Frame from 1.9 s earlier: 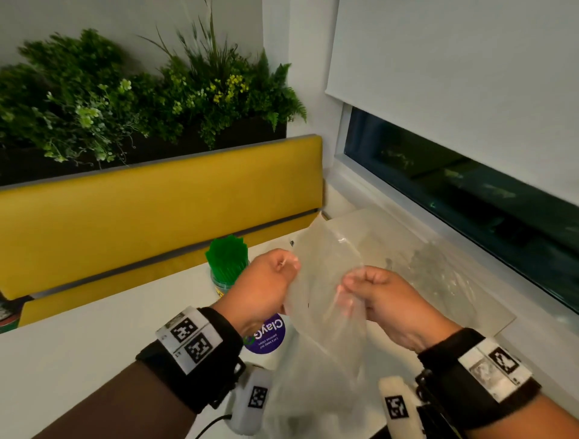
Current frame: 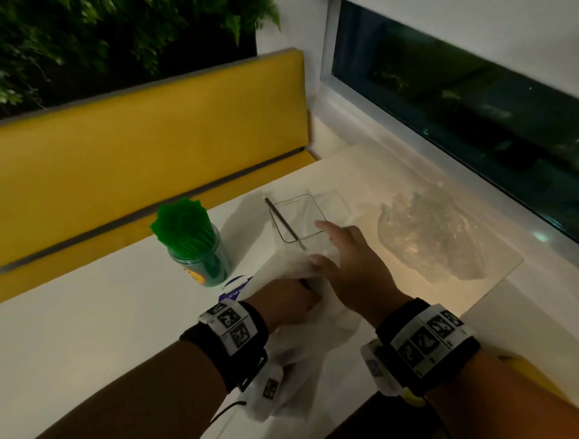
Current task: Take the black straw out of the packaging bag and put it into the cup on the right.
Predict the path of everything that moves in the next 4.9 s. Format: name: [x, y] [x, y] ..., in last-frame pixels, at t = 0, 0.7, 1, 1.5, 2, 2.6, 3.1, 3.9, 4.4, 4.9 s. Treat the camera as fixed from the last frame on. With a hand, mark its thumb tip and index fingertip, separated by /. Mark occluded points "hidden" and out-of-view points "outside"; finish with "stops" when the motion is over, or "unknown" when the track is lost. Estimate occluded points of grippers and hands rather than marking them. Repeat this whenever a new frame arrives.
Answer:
translucent white packaging bag: [308, 330] [313, 335] [315, 357] [305, 350] [300, 340] [312, 347] [308, 365] [314, 351] [285, 321] [285, 321]
bundle of black straws: hidden [312, 284] [270, 207] [289, 175] [294, 214] [290, 212] [290, 212] [290, 212] hidden hidden
bundle of black straws: hidden hidden hidden hidden hidden hidden [308, 330] [304, 273] [285, 193] [276, 197]
left hand: [316, 294]/[319, 295] [325, 306]/[322, 294] [311, 193]/[308, 178] [300, 145]/[291, 148] [309, 208]/[280, 186] [308, 306]/[311, 301] [302, 331]/[298, 334] [332, 260]/[335, 254] [303, 171]/[289, 173] [342, 212]/[324, 192]
right hand: [314, 251]/[309, 228] [339, 261]/[331, 256] [343, 298]/[324, 304] [345, 294]/[327, 298] [345, 287]/[326, 292] [307, 275]/[307, 291] [300, 308]/[297, 305] [333, 276]/[330, 249] [327, 261]/[309, 224] [323, 262]/[309, 222]

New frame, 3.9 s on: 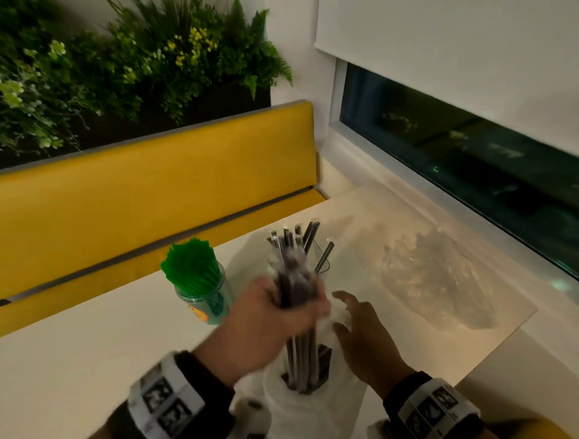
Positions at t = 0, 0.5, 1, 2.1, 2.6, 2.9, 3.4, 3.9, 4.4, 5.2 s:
translucent white packaging bag: [312, 403] [283, 367] [283, 367] [300, 406] [295, 411] [309, 391] [285, 363] [285, 363] [304, 380] outside
bundle of black straws: [299, 321] [288, 237] [281, 238] hidden hidden hidden hidden hidden hidden hidden
bundle of black straws: hidden hidden hidden hidden [294, 358] [306, 331] [284, 225] hidden hidden hidden
left hand: [326, 309]/[328, 304] [305, 217]/[292, 218] [343, 256]/[327, 235] [298, 387]/[293, 381] [302, 388]/[307, 366] [321, 351]/[328, 338] [299, 201]/[293, 205] [338, 225]/[324, 194] [314, 306]/[315, 318] [306, 398]/[312, 384]
right hand: [334, 321]/[331, 293] [328, 305]/[311, 266] [324, 306]/[311, 264] [285, 371]/[279, 357] [298, 336]/[289, 337] [330, 310]/[321, 303] [330, 305]/[309, 265] [329, 308]/[309, 264] [313, 307]/[312, 277] [281, 389]/[291, 368]

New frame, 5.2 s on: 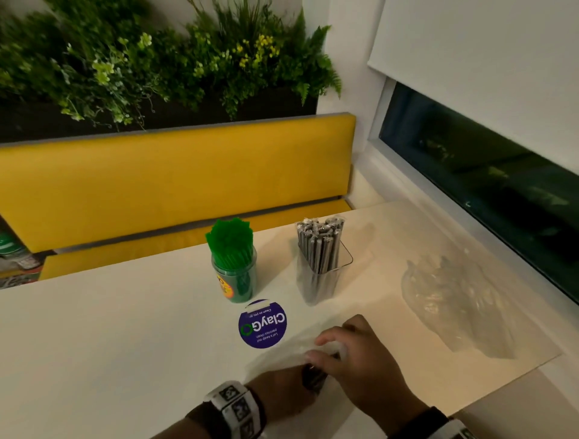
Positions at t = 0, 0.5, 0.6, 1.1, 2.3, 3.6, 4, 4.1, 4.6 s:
translucent white packaging bag: [317, 403] [329, 392] [334, 388] [324, 321] [324, 321] [304, 358] [307, 374] [309, 368] [309, 350]
bundle of black straws: [315, 376] [326, 356] [337, 349] [317, 195] hidden hidden hidden hidden hidden
left hand: [319, 377]/[325, 368] [329, 374]/[321, 369] [336, 373]/[334, 366] [332, 187]/[335, 178] [348, 236]/[341, 227] [306, 358]/[298, 349] [320, 362]/[331, 382] [355, 337]/[355, 344] [315, 315]/[322, 323]
right hand: [303, 356]/[312, 343] [339, 311]/[331, 320] [351, 299]/[347, 320] [340, 274]/[336, 268] [338, 264]/[335, 266] [370, 291]/[357, 293] [315, 345]/[306, 342] [316, 339]/[306, 337] [345, 321]/[347, 322]

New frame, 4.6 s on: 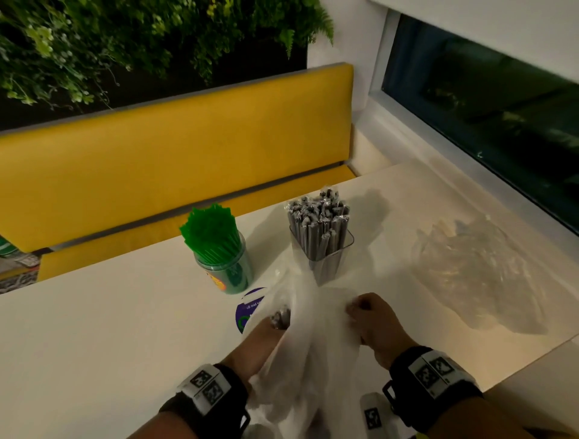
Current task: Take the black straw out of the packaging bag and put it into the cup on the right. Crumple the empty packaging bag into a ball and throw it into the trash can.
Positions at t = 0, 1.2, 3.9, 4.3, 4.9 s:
translucent white packaging bag: [308, 353] [323, 344] hidden hidden hidden
bundle of black straws: [282, 320] [309, 178] hidden hidden hidden
clear square cup: [323, 255] [326, 251] [306, 251] stops
left hand: [310, 318]/[319, 326] [317, 151]/[313, 150] unknown
right hand: [350, 309]/[352, 311] [336, 250]/[342, 251] unknown

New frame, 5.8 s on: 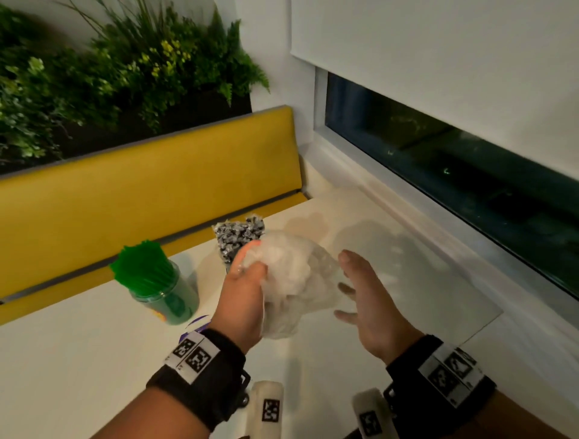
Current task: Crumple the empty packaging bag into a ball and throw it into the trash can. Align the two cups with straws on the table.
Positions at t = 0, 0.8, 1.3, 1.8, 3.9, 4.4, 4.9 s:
translucent white packaging bag: [289, 276] [310, 281] hidden hidden hidden hidden hidden
left hand: [273, 262]/[281, 248] [314, 273]/[294, 258] unknown
right hand: [344, 251]/[330, 252] [303, 304]/[326, 260] unknown

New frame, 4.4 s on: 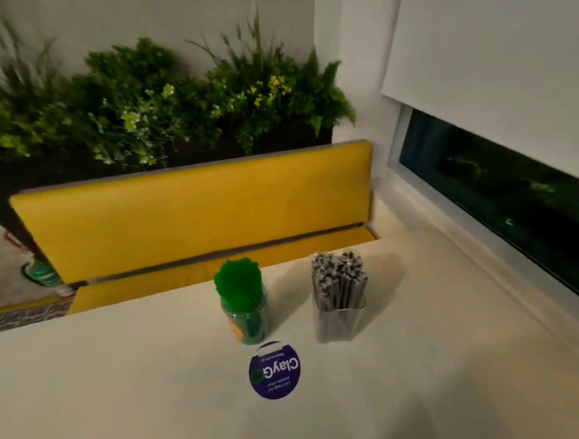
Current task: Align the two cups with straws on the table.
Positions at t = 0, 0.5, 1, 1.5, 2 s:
clear square cup: [337, 315] [337, 315] [337, 301] [296, 262] [294, 265]
cup of green straws: [242, 301] [242, 301] [246, 290] [220, 257] [216, 256]

